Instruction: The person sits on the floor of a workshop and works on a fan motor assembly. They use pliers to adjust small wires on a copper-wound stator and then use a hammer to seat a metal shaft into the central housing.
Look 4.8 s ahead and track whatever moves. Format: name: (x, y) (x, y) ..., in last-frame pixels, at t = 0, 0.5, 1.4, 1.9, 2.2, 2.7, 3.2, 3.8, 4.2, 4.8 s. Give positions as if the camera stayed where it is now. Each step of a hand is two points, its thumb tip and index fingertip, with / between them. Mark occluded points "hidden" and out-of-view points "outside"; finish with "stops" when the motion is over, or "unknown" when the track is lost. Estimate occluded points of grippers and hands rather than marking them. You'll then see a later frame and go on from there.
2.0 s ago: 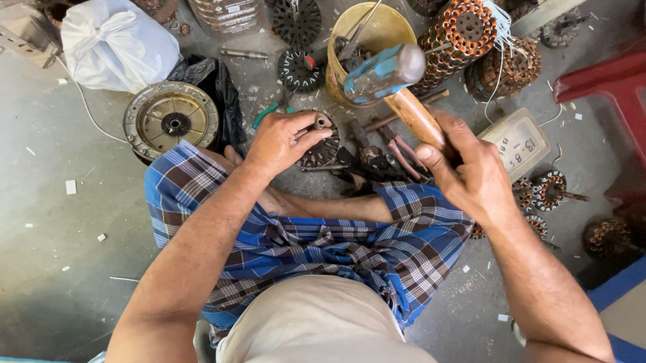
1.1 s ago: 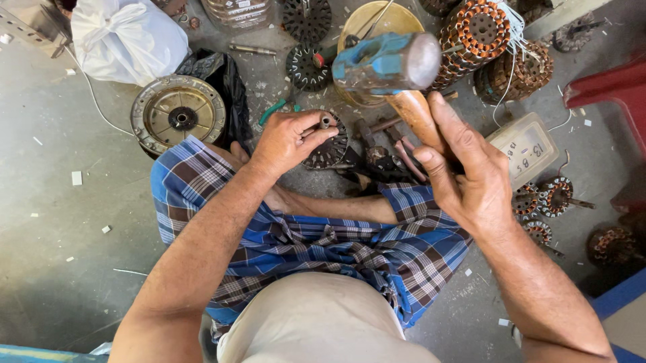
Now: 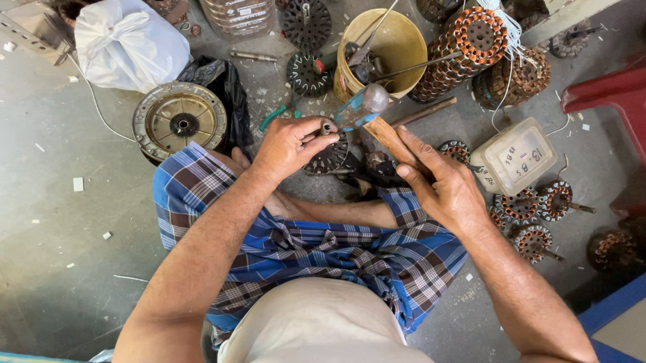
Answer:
blue-headed hammer with wooden handle: (378, 126) (378, 150) (381, 164) hidden hidden hidden (361, 153) (364, 156) hidden hidden
left hand: (336, 140)/(332, 130) (333, 173)/(315, 103) (323, 182)/(319, 123) (316, 188)/(320, 137) (322, 181)/(327, 127) (330, 184)/(329, 112) (335, 134)/(331, 122) (336, 167)/(336, 112) (321, 180)/(321, 125) (319, 181)/(324, 124)
right hand: (398, 171)/(406, 127) (397, 177)/(393, 152) (323, 97)/(303, 116) (307, 110)/(306, 133) (327, 98)/(319, 119) (341, 100)/(321, 108) (364, 165)/(368, 149) (371, 148)/(371, 137) (320, 140)/(312, 110) (319, 136)/(323, 122)

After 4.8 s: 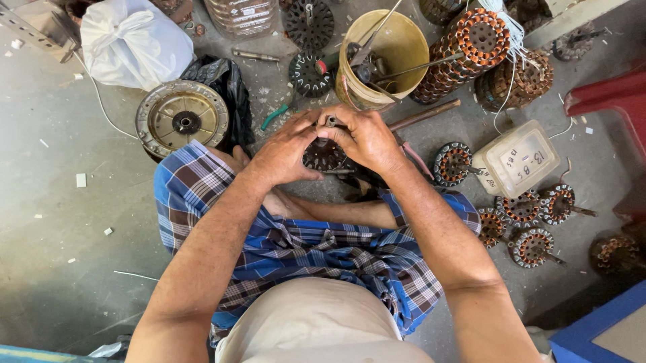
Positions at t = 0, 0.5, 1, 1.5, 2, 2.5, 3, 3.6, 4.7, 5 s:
blue-headed hammer with wooden handle: hidden hidden hidden (370, 161) (361, 156) (366, 149) (397, 107) (409, 100) (529, 83) (354, 116)
left hand: (319, 180)/(324, 122) (318, 179)/(326, 121) (319, 181)/(325, 121) (335, 145)/(332, 112) (334, 136)/(330, 118) stops
right hand: (319, 133)/(323, 120) (320, 135)/(321, 123) (319, 137)/(321, 126) (351, 131)/(354, 102) (371, 172)/(376, 152) (373, 165)/(382, 145) (401, 148)/(408, 118) (410, 145)/(423, 94) (467, 140)/(538, 76) (389, 153)/(399, 95)

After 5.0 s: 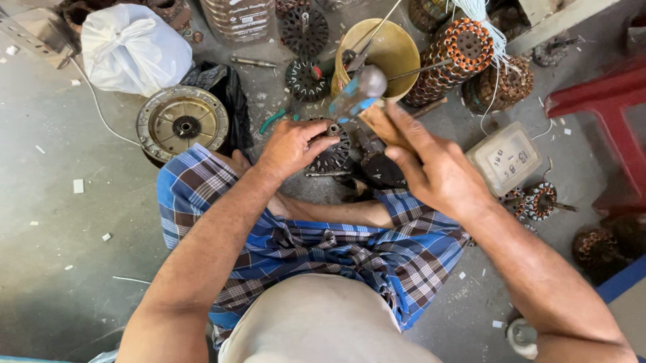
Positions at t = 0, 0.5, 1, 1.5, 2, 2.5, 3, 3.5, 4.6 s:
blue-headed hammer with wooden handle: (373, 115) (377, 125) (373, 135) (432, 109) (398, 141) (405, 170) (429, 163) stops
dark slotted stator core with steel shaft: (327, 149) (331, 151) (332, 151) (330, 146) (331, 144) (337, 132) (327, 140) (311, 140) (343, 158)
short silver metal pipe: hidden hidden hidden hidden hidden hidden hidden (372, 152) (375, 177)
left hand: (338, 143)/(333, 128) (342, 145)/(334, 133) (340, 143)/(334, 130) (340, 143)/(330, 134) (341, 146)/(332, 125) (332, 125)/(332, 118) (302, 124)/(330, 119) (290, 129)/(321, 117) (318, 142)/(338, 141)
right hand: (395, 154)/(404, 99) (388, 165)/(395, 112) (398, 158)/(415, 113) (419, 147)/(447, 102) (396, 168)/(401, 135) (368, 176)/(371, 151) (323, 163)/(329, 144) (376, 174)/(386, 139) (374, 198)/(384, 166)

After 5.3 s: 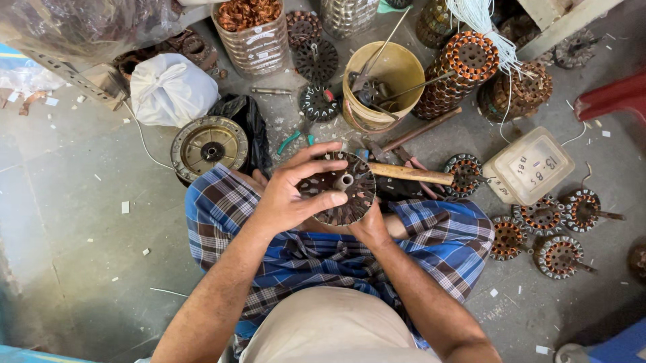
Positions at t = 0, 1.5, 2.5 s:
dark slotted stator core with steel shaft: (338, 189) (323, 179) (301, 178)
left hand: (339, 195)/(342, 164) (318, 178)/(317, 167) (286, 170)/(293, 166)
right hand: (353, 192)/(343, 182) (333, 197)/(332, 174) (385, 169)/(386, 156)

